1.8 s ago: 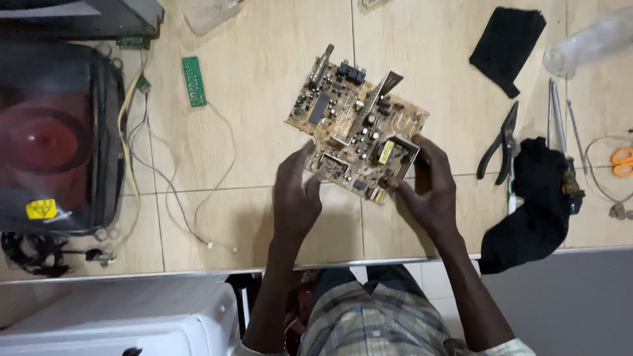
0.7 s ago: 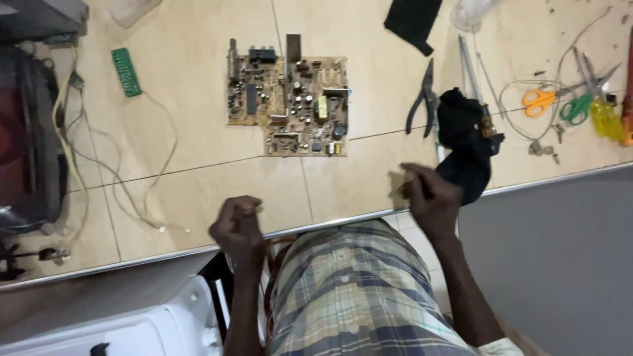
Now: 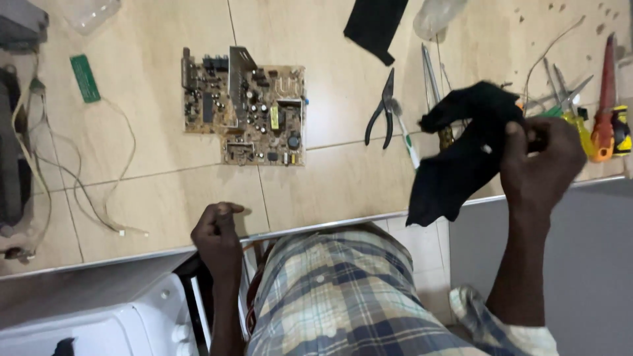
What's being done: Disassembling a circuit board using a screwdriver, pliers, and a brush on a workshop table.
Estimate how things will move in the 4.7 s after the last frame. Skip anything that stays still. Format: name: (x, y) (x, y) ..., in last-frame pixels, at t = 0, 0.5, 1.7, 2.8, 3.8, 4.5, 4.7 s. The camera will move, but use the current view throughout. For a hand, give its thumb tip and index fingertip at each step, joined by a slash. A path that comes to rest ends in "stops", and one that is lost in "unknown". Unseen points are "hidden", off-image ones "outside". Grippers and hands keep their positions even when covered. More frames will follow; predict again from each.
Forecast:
crumpled black cloth: (467, 153) (457, 134) (457, 134) (457, 134) (457, 134) (442, 141) (433, 146)
black-handled needle-nose pliers: (385, 105) (385, 105) (385, 105) (383, 86) (301, 156) (251, 167) (257, 172)
green and white toothbrush: (408, 138) (405, 140) (388, 151) stops
left hand: (221, 204)/(241, 212) (219, 198)/(234, 204) (249, 125)/(249, 117) (243, 154)/(248, 132) (320, 175)/(319, 172) (253, 172)/(271, 170) (257, 179)/(272, 176)
right hand: (515, 127)/(523, 129) (408, 153)/(414, 153) (403, 158)/(398, 157) (375, 103)/(378, 99) (315, 170)/(295, 145) (428, 147)/(453, 140) (445, 144)/(464, 139)

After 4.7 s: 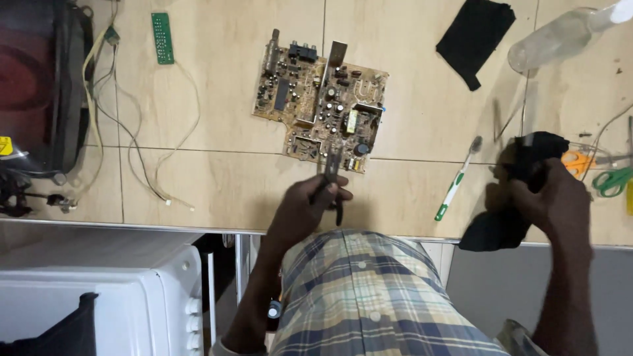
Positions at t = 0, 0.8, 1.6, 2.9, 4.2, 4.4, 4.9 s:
black-handled needle-nose pliers: (331, 178) (331, 172) (452, 121) (372, 173) (300, 84) (306, 89) (311, 90)
long screwdriver with black and yellow handle: (516, 134) (543, 190) (586, 235) (503, 182) (448, 186) (436, 181) (431, 174)
thin metal rod: (508, 122) hidden hidden (456, 106) stops
left hand: (334, 186)/(345, 184) (332, 179)/(344, 181) (465, 154)/(461, 139) (382, 188)/(387, 143) (276, 92)/(291, 90) (285, 95)/(293, 99) (310, 130)/(298, 107)
right hand: (517, 186)/(536, 184) (566, 209)/(555, 196) (609, 267)/(593, 238) (501, 209)/(484, 209) (439, 203)/(432, 198) (427, 198)/(419, 193) (423, 195)/(417, 187)

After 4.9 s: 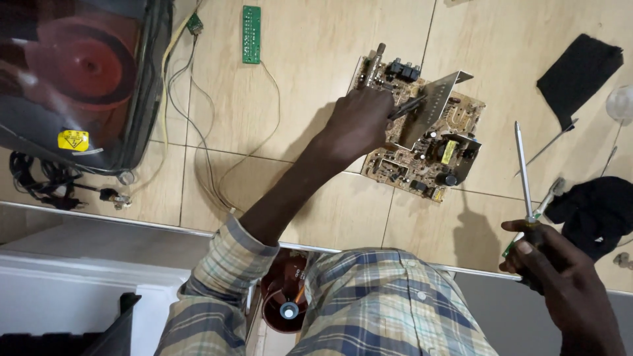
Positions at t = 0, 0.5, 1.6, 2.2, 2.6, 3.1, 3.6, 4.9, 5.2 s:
black-handled needle-nose pliers: (400, 110) (406, 111) (412, 115) (412, 116) (410, 116) (408, 117) (403, 120) (395, 121) (392, 121)
long screwdriver with black and yellow handle: (530, 220) (521, 219) (484, 103) (486, 106) (487, 106) (508, 122) (542, 164) (508, 137) (513, 135)
left hand: (392, 152)/(382, 126) (388, 140)/(393, 133) (401, 130)/(405, 122) (404, 137)/(397, 141) (398, 149)/(396, 138) (392, 146)/(393, 135) (380, 142)/(387, 143) (371, 143)/(390, 98) (368, 144)/(383, 105)
right hand: (521, 240)/(506, 228) (511, 238)/(496, 225) (437, 116)/(461, 125) (433, 123)/(456, 131) (433, 122)/(457, 130) (468, 138)/(478, 148) (553, 174)/(542, 175) (525, 144)/(510, 137) (517, 153)/(518, 128)

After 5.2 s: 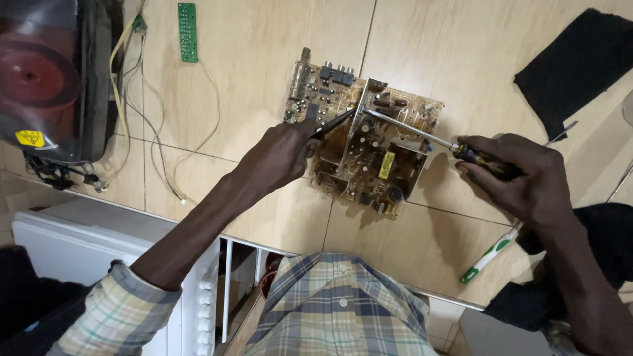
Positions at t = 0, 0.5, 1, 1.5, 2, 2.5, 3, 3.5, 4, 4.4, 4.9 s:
black-handled needle-nose pliers: (329, 125) (331, 128) (329, 126) (331, 128) (330, 126) (328, 124) (333, 123) (337, 137) (333, 134) (336, 134) (334, 129)
long screwdriver with black and yellow handle: (456, 148) (458, 153) (454, 158) (460, 153) (458, 160) (461, 139) (466, 158) (472, 168) (473, 171) (478, 172) (481, 170)
left hand: (300, 148)/(320, 106) (295, 152)/(317, 150) (290, 155)/(325, 135) (299, 153)/(314, 154) (294, 153)/(320, 148) (292, 154)/(316, 152) (323, 148)/(326, 149) (299, 169)/(317, 154) (292, 167)/(322, 150) (300, 176)/(325, 152) (306, 172)/(324, 151)
right hand: (459, 170)/(463, 141) (468, 169)/(459, 154) (460, 177)/(460, 144) (482, 144)/(457, 174) (469, 168)/(469, 171) (473, 158)/(461, 144) (478, 161)/(457, 185) (485, 172)/(463, 191) (483, 177)/(462, 188) (489, 176)/(466, 188) (486, 174)/(469, 189)

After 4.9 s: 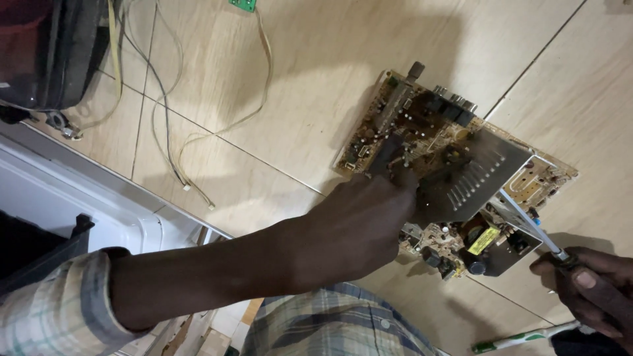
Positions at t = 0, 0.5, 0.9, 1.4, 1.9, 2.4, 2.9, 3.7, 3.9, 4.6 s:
black-handled needle-nose pliers: (433, 176) (435, 177) (435, 180) (436, 179) (426, 176) (427, 179) (433, 179) (433, 184) (433, 187) (432, 192)
long screwdriver with black and yellow handle: (563, 257) (566, 258) (574, 256) (567, 254) (571, 251) (568, 256) (575, 257) (578, 259) stops
left hand: (378, 222)/(405, 194) (413, 211)/(419, 186) (394, 207)/(410, 195) (390, 205)/(400, 209) (399, 215)/(401, 203) (375, 215)/(388, 205) (389, 233)/(399, 236) (413, 267)/(441, 156) (416, 272)/(439, 184) (416, 274)/(442, 169)
right hand: (573, 269)/(533, 266) (577, 272)/(535, 265) (613, 265)/(549, 272) (588, 265)/(541, 263) (580, 265)/(551, 252) (579, 270)/(538, 258) (584, 276)/(547, 255) stops

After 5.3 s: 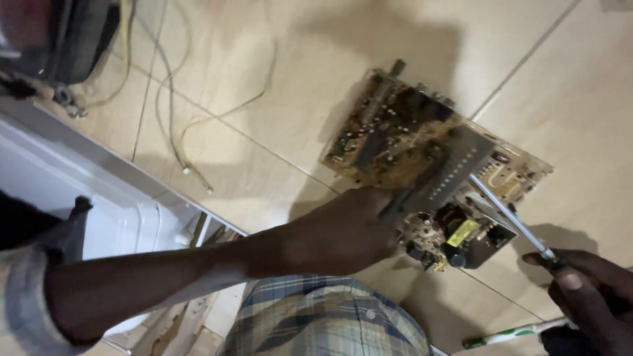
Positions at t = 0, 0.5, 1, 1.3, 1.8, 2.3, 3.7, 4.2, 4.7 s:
long screwdriver with black and yellow handle: (548, 256) (549, 254) (551, 244) (543, 244) (555, 246) (543, 247) (530, 252) (542, 252) (551, 232)
left hand: (388, 239)/(388, 237) (370, 238)/(379, 229) (374, 236)/(378, 219) (370, 237)/(377, 224) (372, 241)/(374, 220) (371, 234)/(408, 235) (379, 241)/(411, 242) (367, 240)/(380, 218) (366, 239)/(379, 227)
right hand: (563, 275)/(524, 258) (580, 264)/(525, 258) (553, 267)/(550, 226) (544, 269)/(553, 220) (582, 281)/(546, 227) (559, 256)/(525, 241) (558, 272)/(527, 259) (548, 266)/(549, 263) (535, 261)/(587, 225)

